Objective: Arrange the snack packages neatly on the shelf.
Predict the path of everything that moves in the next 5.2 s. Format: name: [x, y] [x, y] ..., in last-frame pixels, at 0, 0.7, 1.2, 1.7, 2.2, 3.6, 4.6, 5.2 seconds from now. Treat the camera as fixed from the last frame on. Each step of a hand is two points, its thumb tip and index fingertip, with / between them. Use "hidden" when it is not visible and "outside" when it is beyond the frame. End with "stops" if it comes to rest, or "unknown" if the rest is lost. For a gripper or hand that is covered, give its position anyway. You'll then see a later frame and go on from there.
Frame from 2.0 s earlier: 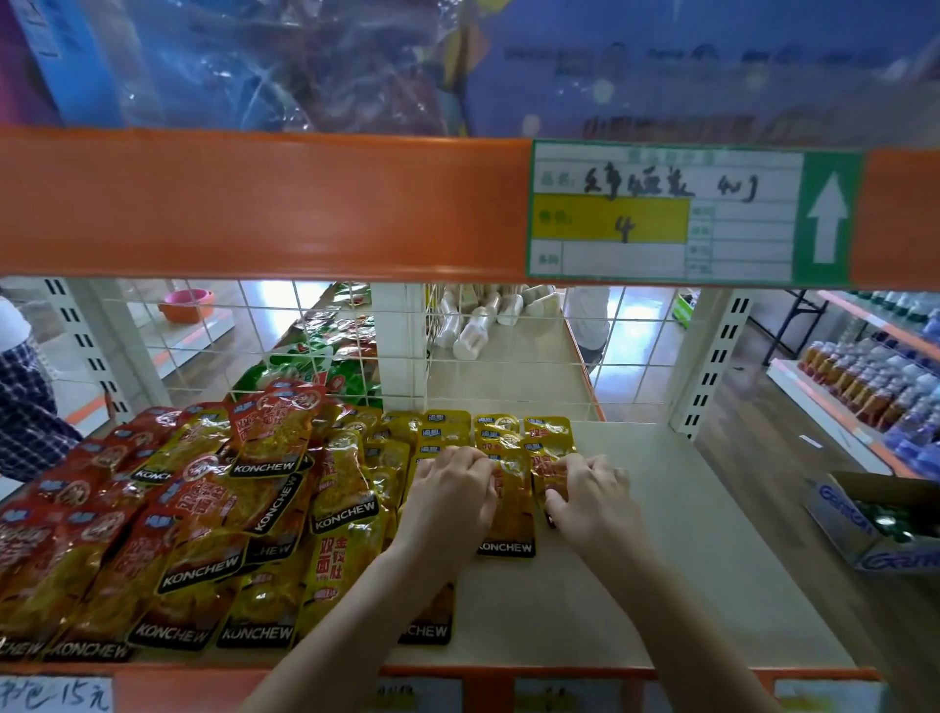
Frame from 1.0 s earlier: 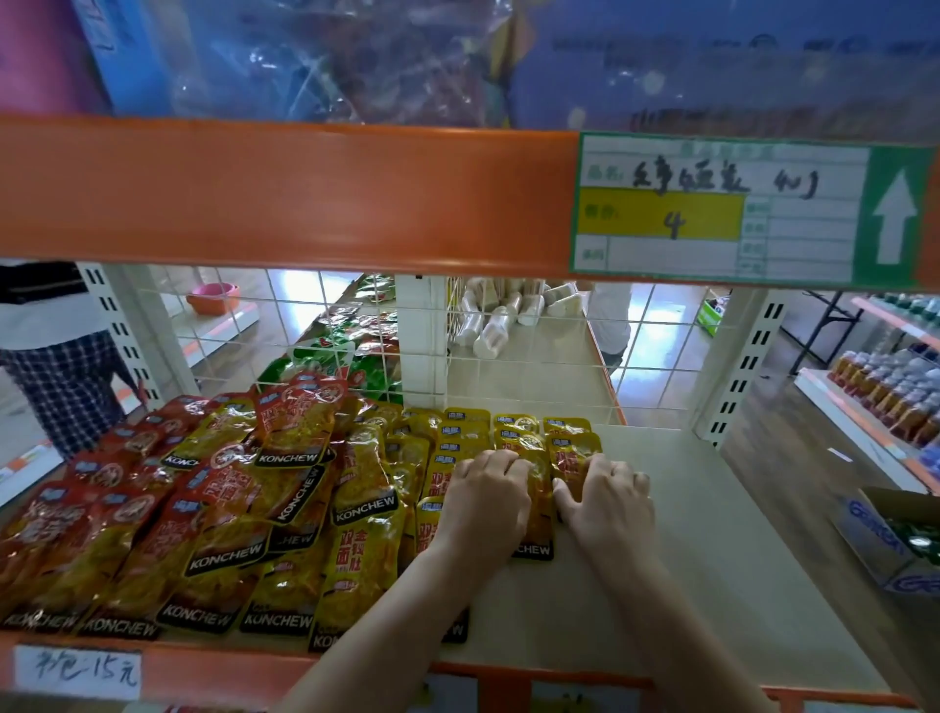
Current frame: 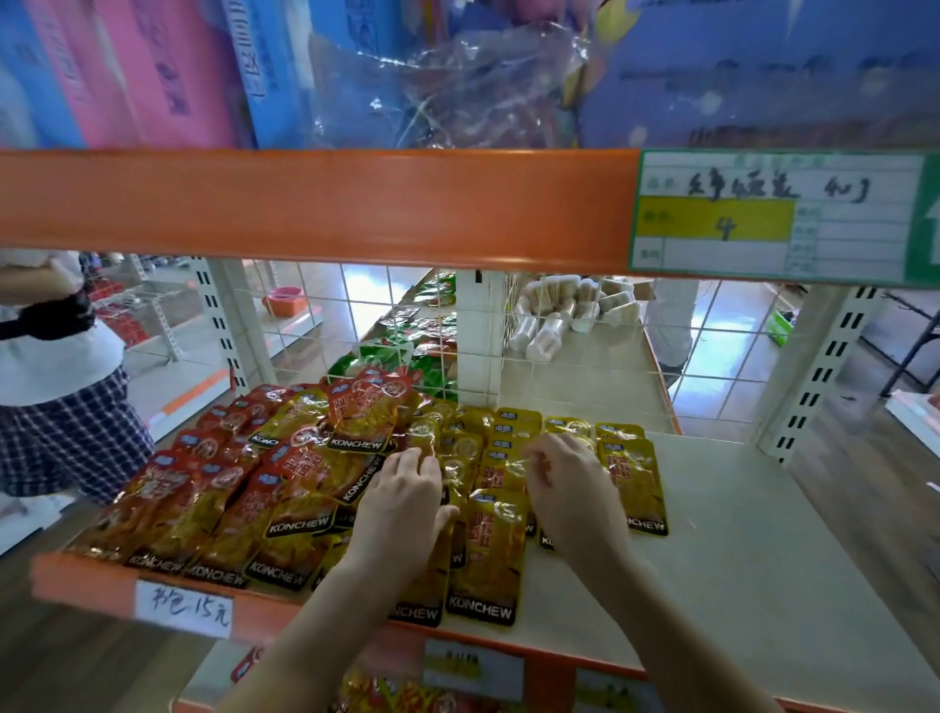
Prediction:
yellow KONCHEW snack pouch: [423, 437] [419, 442] [508, 468] [596, 490] [581, 529] [564, 530] stops
left hand: [462, 493]/[440, 442] [416, 450]/[419, 459] [503, 480]/[504, 476] [514, 466]/[522, 464] [515, 479]/[527, 467] [515, 487]/[531, 476] [409, 504]/[416, 480] [353, 461]/[353, 440]
right hand: [532, 449]/[520, 448] [490, 472]/[475, 463] [521, 437]/[492, 458] [598, 437]/[588, 461] [595, 483]/[611, 474] [577, 494]/[588, 473] [526, 475]/[514, 471] [432, 469]/[422, 454]

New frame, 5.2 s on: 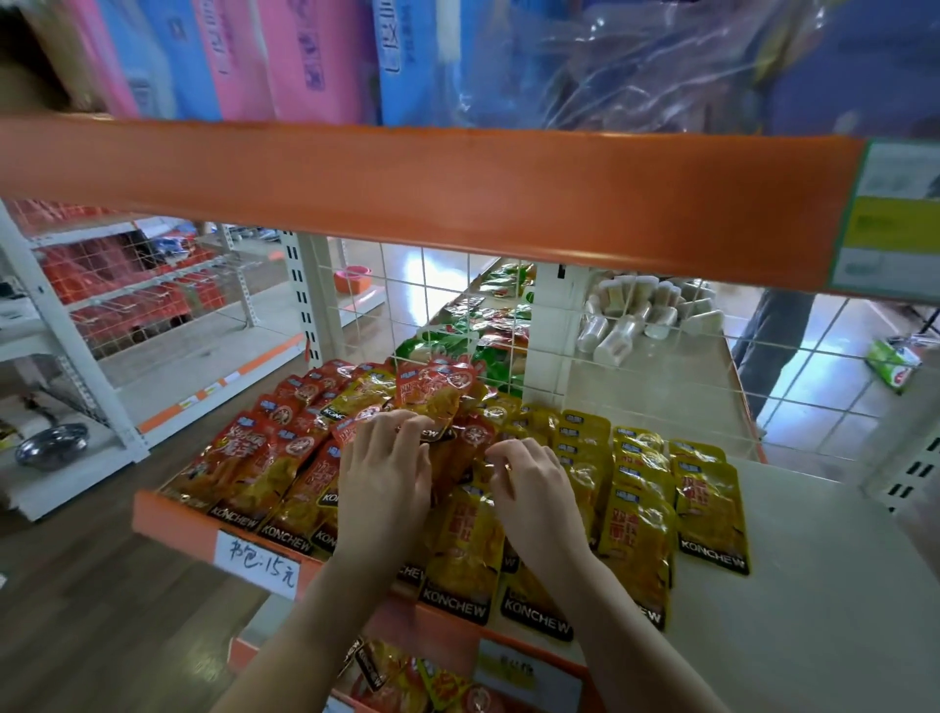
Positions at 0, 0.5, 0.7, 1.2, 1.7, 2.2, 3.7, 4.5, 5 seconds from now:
yellow KONCHEW snack pouch: [361, 393] [361, 393] [361, 393] [361, 393] [361, 393] [408, 390] [681, 516] [637, 587] [631, 594]
red KONCHEW snack pouch: [433, 397] [424, 395] [419, 390] [434, 395] [422, 384] [437, 378] [410, 412] stops
left hand: [419, 447]/[422, 427] [433, 423]/[414, 406] [412, 418]/[409, 419] [429, 424]/[435, 414] [468, 414]/[468, 385] [452, 402]/[442, 404] [575, 449]/[588, 446] [598, 504]/[619, 499] [580, 492]/[602, 488]
right hand: [496, 466]/[486, 449] [493, 462]/[485, 448] [497, 460]/[488, 447] [495, 463]/[485, 449] [501, 460]/[491, 448] [495, 456]/[486, 444] [697, 486]/[701, 466] [653, 533]/[649, 520] [645, 533]/[651, 514]

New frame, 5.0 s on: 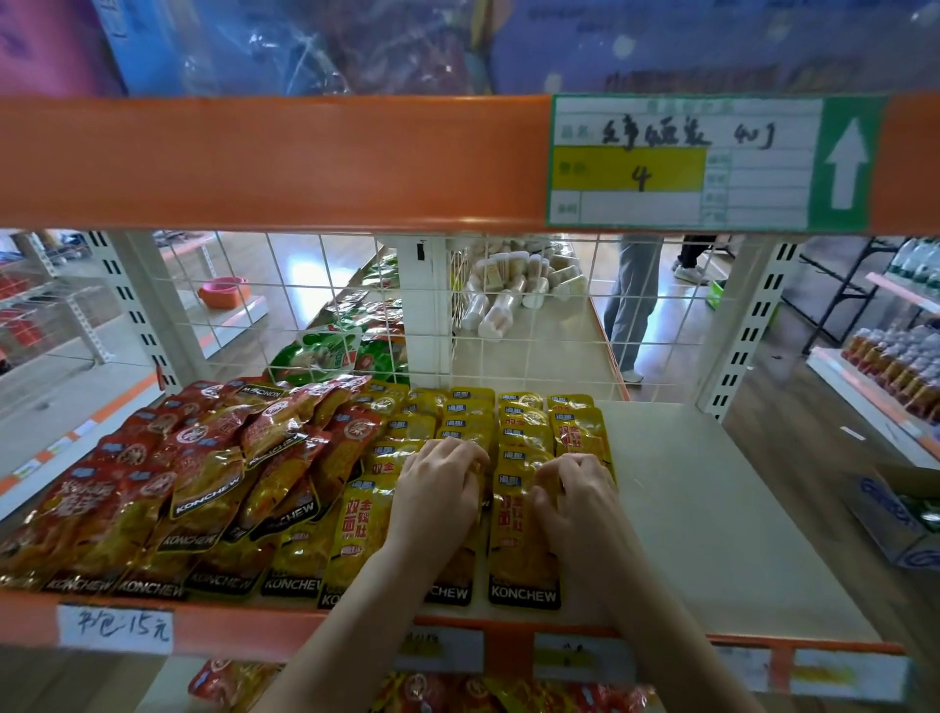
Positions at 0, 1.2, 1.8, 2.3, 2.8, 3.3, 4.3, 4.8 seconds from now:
red KONCHEW snack pouch: [282, 420] [282, 420] [282, 420] [278, 416] [280, 416] [258, 420] [243, 433] [243, 433]
red KONCHEW snack pouch: [279, 484] [279, 484] [279, 484] [279, 484] [277, 483] [303, 450] [445, 461] [573, 434]
left hand: [467, 461]/[487, 453] [482, 451]/[480, 418] [365, 419]/[384, 403] [254, 436]/[257, 415] [270, 457]/[272, 414] [195, 451]/[229, 418] [432, 423]/[429, 413] [561, 418]/[563, 419]
right hand: [529, 484]/[533, 466] [510, 443]/[509, 422] [508, 434]/[495, 435] [334, 434]/[326, 421] [303, 443]/[313, 410] [342, 409]/[348, 389] [473, 433]/[486, 412] [580, 481]/[573, 437]

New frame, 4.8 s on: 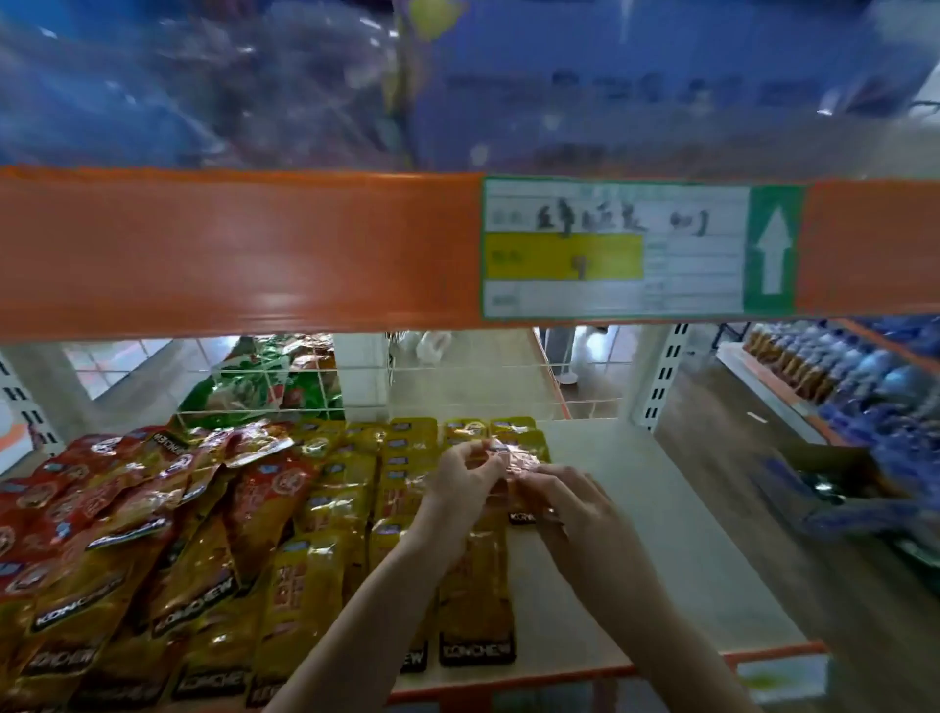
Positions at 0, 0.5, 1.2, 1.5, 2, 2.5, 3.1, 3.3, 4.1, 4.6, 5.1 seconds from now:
red KONCHEW snack pouch: [517, 468] [572, 451] [566, 440] stops
red KONCHEW snack pouch: [260, 441] [260, 441] [260, 441] [260, 441] [260, 441] [258, 439] [257, 434] [280, 429] [426, 449] [513, 481] [577, 460]
left hand: [505, 451]/[506, 450] [532, 464]/[539, 448] [539, 524]/[543, 502] [537, 522]/[542, 501] [437, 436]/[444, 421] [257, 464]/[245, 437] [239, 444]/[247, 437] [264, 430]/[272, 419] [387, 425]/[381, 417] [487, 448]/[469, 431] [519, 450]/[522, 434]
right hand: [527, 516]/[518, 472] [569, 471]/[556, 447] [554, 465]/[551, 443] [564, 457]/[555, 451] [488, 441]/[471, 439] [321, 456]/[304, 455] [368, 459]/[347, 452] [360, 457]/[341, 454] [438, 449]/[439, 425] [487, 549]/[498, 456] [580, 476]/[565, 447]

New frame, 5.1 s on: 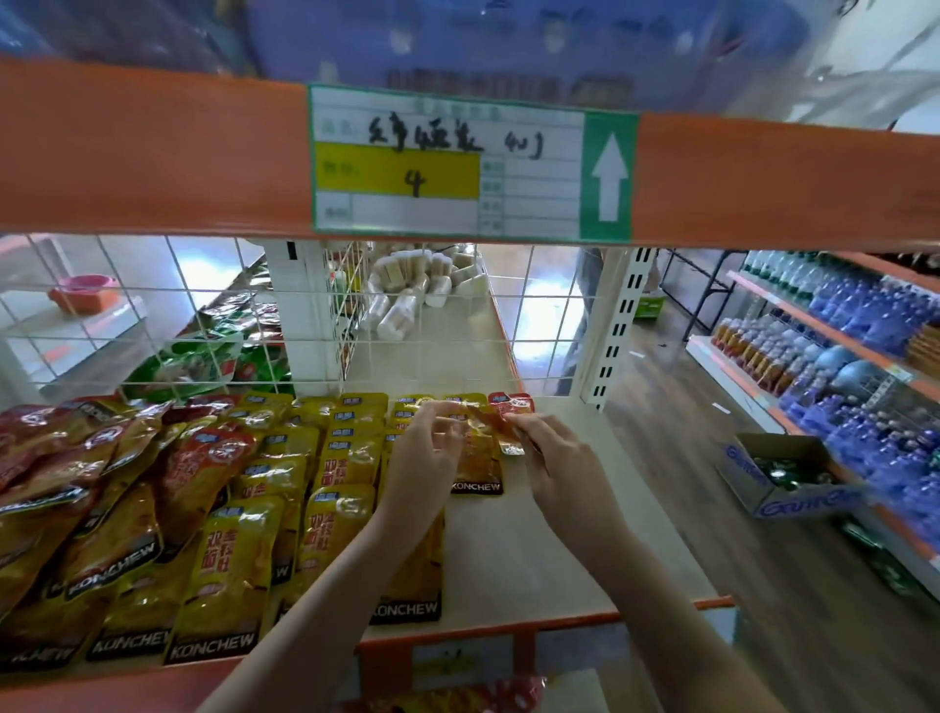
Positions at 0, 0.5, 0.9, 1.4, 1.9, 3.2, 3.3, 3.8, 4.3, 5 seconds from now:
red KONCHEW snack pouch: [513, 428] [517, 432] [524, 435] [525, 441] [523, 444] [505, 425] stops
red KONCHEW snack pouch: [200, 476] [200, 476] [200, 476] [200, 476] [200, 476] [219, 458] [222, 461] [199, 461] [226, 454] [364, 435]
left hand: [458, 419]/[463, 404] [437, 452]/[446, 433] [435, 456]/[447, 440] [433, 455]/[447, 442] [436, 454]/[452, 443] [184, 460]/[197, 427] [188, 469]/[206, 438] [158, 457]/[185, 429] [209, 429]/[207, 402] [349, 414]/[349, 400]
right hand: [516, 444]/[504, 417] [517, 467]/[507, 430] [526, 474]/[518, 431] [550, 477]/[518, 434] [543, 469]/[518, 441] [224, 467]/[242, 427] [221, 470]/[237, 428] [203, 470]/[216, 427] [264, 425]/[265, 403] [348, 480]/[350, 427]

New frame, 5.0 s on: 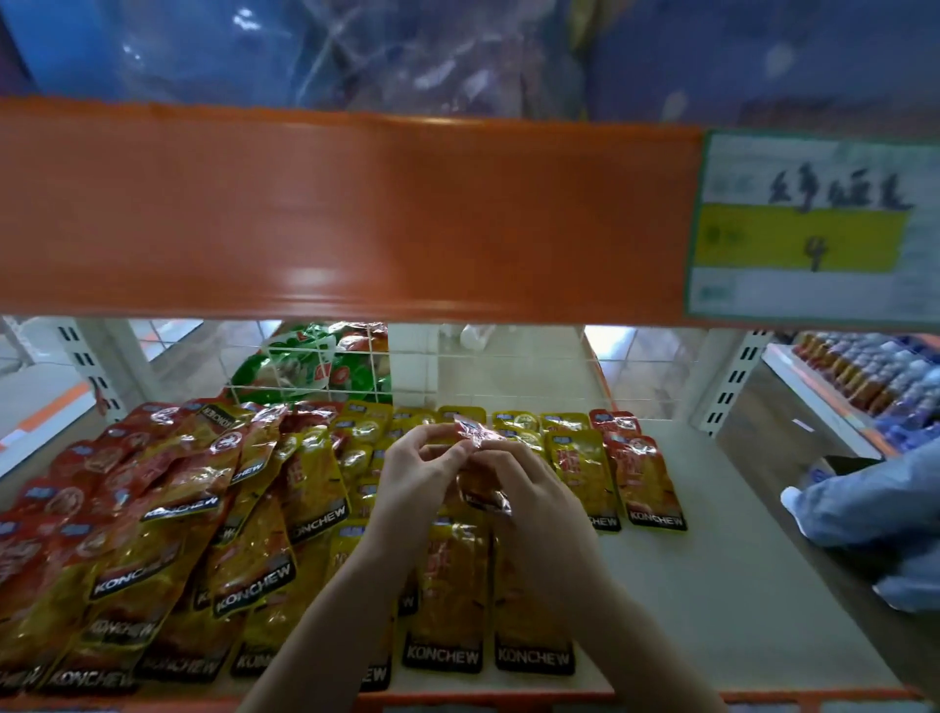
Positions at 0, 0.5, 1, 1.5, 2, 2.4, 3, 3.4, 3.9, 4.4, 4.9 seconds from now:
red KONCHEW snack pouch: [482, 460] [649, 467] [651, 482] [651, 487] [649, 472] [649, 495] stops
yellow KONCHEW snack pouch: [313, 482] [313, 482] [313, 482] [313, 482] [313, 482] [313, 482] [311, 468] [314, 464] [353, 452] [450, 464] [569, 459]
left hand: [471, 438]/[468, 422] [578, 454]/[586, 449] [596, 486]/[604, 479] [596, 493]/[603, 483] [590, 483]/[596, 474] [434, 461]/[445, 441] [290, 470]/[297, 443] [299, 490]/[298, 462] [304, 451]/[284, 417] [426, 439]/[396, 415] [531, 443]/[532, 431]
right hand: [471, 508]/[472, 452] [649, 491]/[639, 456] [639, 534]/[637, 493] [631, 511]/[636, 505] [627, 478]/[617, 482] [464, 472]/[459, 473] [319, 478]/[322, 462] [321, 498]/[308, 468] [394, 442]/[374, 432] [438, 506]/[457, 453] [600, 491]/[590, 458]

